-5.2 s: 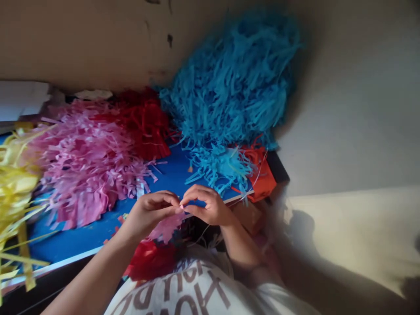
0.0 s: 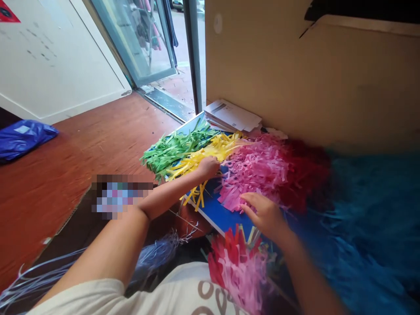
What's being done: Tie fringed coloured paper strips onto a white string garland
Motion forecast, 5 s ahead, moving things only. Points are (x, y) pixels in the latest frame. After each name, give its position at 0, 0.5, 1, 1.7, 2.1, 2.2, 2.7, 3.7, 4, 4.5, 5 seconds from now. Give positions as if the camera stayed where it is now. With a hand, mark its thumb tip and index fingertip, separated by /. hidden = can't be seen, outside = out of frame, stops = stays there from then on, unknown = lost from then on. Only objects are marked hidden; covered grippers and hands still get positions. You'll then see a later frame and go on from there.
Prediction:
yellow fringed paper strip: hidden hidden hidden (204, 157) (205, 158) (206, 158) (197, 151) (292, 192) (302, 236) (294, 232) (293, 232)
left hand: (216, 167)/(215, 168) (213, 157)/(214, 159) (217, 162)/(214, 166) (212, 151)/(212, 152) (210, 153)/(210, 146) (204, 150)/(207, 145) (195, 119)/(197, 119) (273, 198)/(286, 197) (284, 236)/(295, 236) (283, 232)/(279, 232) (287, 219)/(277, 217)
right hand: (242, 203)/(238, 197) (221, 175)/(225, 169) (222, 175)/(225, 176) (217, 166)/(215, 158) (210, 170)/(206, 156) (207, 170)/(208, 156) (201, 170)/(208, 160) (292, 199)/(296, 191) (343, 280)/(338, 278) (305, 246)/(298, 246) (306, 237)/(306, 244)

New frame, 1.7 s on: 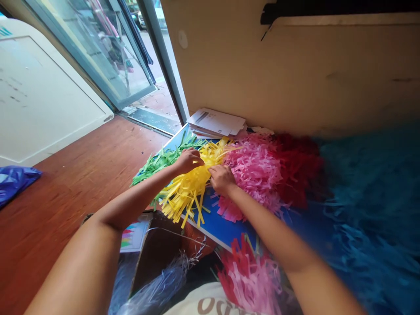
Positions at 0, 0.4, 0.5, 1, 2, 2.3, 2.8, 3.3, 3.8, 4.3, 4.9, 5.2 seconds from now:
yellow fringed paper strip: (196, 171) (197, 172) (198, 172) (187, 167) (289, 191) (311, 233) (302, 230) (301, 230) (306, 231) (307, 229) (299, 226) (300, 224)
left hand: (203, 164)/(203, 164) (201, 165)/(200, 159) (195, 164)/(197, 158) (178, 137)/(180, 136) (272, 203)/(284, 198) (293, 237)/(304, 234) (291, 234)/(287, 233) (292, 218)/(282, 217) (297, 221)/(293, 219) (297, 234)/(295, 230) (289, 216)/(279, 219) (288, 215)/(281, 215)
right hand: (211, 177)/(207, 170) (204, 183)/(198, 169) (201, 184)/(200, 169) (195, 185)/(201, 173) (291, 198)/(293, 189) (362, 272)/(357, 270) (316, 243)/(310, 244) (315, 232)/(317, 240) (324, 233)/(325, 232) (311, 238)/(311, 238) (313, 230)/(317, 238) (315, 228)/(318, 230)

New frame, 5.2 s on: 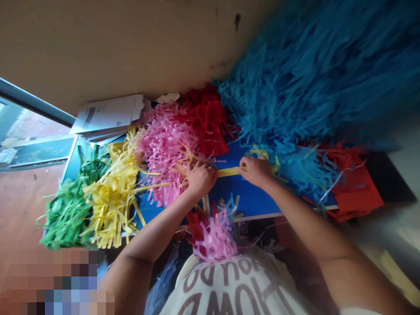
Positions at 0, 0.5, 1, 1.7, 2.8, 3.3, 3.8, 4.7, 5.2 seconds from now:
yellow fringed paper strip: (228, 171) (228, 172) (228, 172) (224, 171) (225, 172) (226, 172) (217, 174) (200, 234) (210, 203)
left hand: (216, 171)/(213, 174) (223, 175)/(221, 176) (214, 175)/(213, 175) (215, 173)/(220, 175) (213, 174)/(212, 175) (217, 176)/(222, 176) (211, 172)/(218, 171) (201, 197)/(205, 195) (196, 183)/(200, 182)
right hand: (238, 167)/(242, 167) (231, 171)/(232, 172) (243, 169)/(244, 172) (233, 170)/(232, 174) (238, 169)/(240, 170) (234, 169)/(232, 171) (220, 169)/(222, 173) (203, 196)/(209, 188) (217, 167)/(214, 164)

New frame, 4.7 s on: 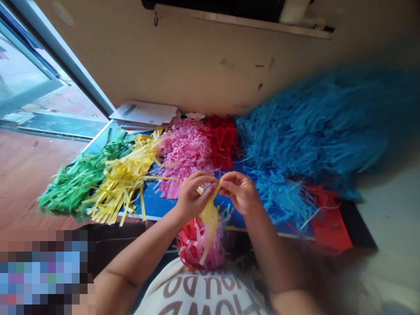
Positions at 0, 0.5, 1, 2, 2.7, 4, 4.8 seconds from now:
yellow fringed paper strip: (210, 210) (218, 195) (202, 200) (213, 210) stops
left hand: (218, 183)/(220, 184) (212, 177)/(214, 177) (214, 177)/(213, 179) (223, 188)/(225, 188) (227, 191)/(227, 189) (226, 193)/(223, 189) (229, 197)/(228, 196)
right hand: (221, 181)/(222, 180) (230, 169)/(227, 168) (255, 167)/(252, 168) (231, 185)/(234, 183) (232, 188)/(234, 187) (230, 192)/(232, 189) (230, 195)/(230, 197)

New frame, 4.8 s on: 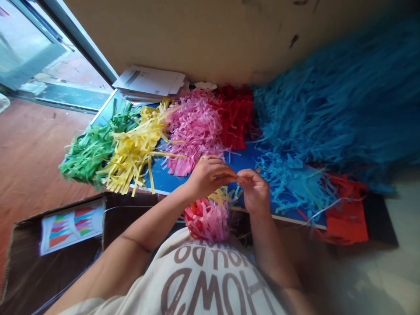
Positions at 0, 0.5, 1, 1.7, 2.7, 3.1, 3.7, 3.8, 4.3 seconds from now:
yellow fringed paper strip: (221, 192) (224, 187) (223, 184) (223, 184) (221, 176) (219, 179) (212, 179) (217, 181) (216, 183)
white string garland with tassels: (198, 218) (198, 218) (198, 218) (198, 218) (198, 218) (198, 218) (200, 209) (196, 207) (194, 212)
left hand: (237, 180)/(237, 178) (235, 175)/(236, 175) (236, 178)/(239, 178) (237, 178)/(236, 177) (234, 176)/(236, 176) (236, 178)/(234, 176) (223, 167)/(229, 164) (226, 167)/(233, 164) (234, 169)/(237, 167)
right hand: (238, 177)/(238, 179) (241, 176)/(241, 177) (241, 177)/(240, 179) (241, 177)/(240, 179) (239, 175)/(237, 177) (238, 176)/(236, 178) (362, 187)/(352, 189) (389, 195)/(376, 200) (386, 199)/(372, 196)

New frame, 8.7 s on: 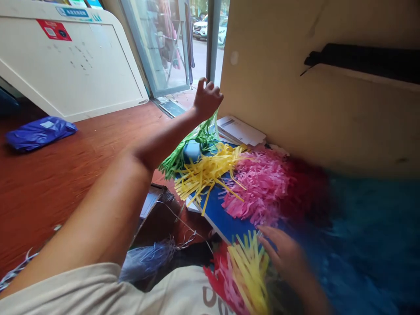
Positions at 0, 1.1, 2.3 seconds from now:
green fringed paper strip: (205, 131) (236, 136) (297, 165)
left hand: (217, 97)/(219, 104) (252, 117)/(251, 121) unknown
right hand: (262, 237)/(256, 228) (262, 111)/(247, 114) (326, 161)/(324, 159)

